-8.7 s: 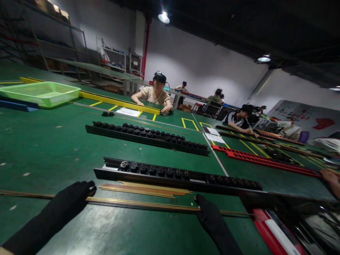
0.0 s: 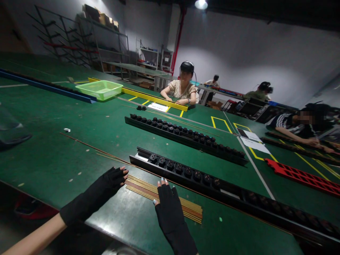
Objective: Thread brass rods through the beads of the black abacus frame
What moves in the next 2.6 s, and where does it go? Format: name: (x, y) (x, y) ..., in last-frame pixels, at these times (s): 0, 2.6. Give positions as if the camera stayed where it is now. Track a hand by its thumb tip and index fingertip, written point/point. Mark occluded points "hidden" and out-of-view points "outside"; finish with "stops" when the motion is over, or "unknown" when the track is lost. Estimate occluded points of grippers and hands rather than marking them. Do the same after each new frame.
bunch of short brass rods: (160, 198) (184, 206)
right hand: (158, 200)/(158, 181) (229, 205)/(224, 195)

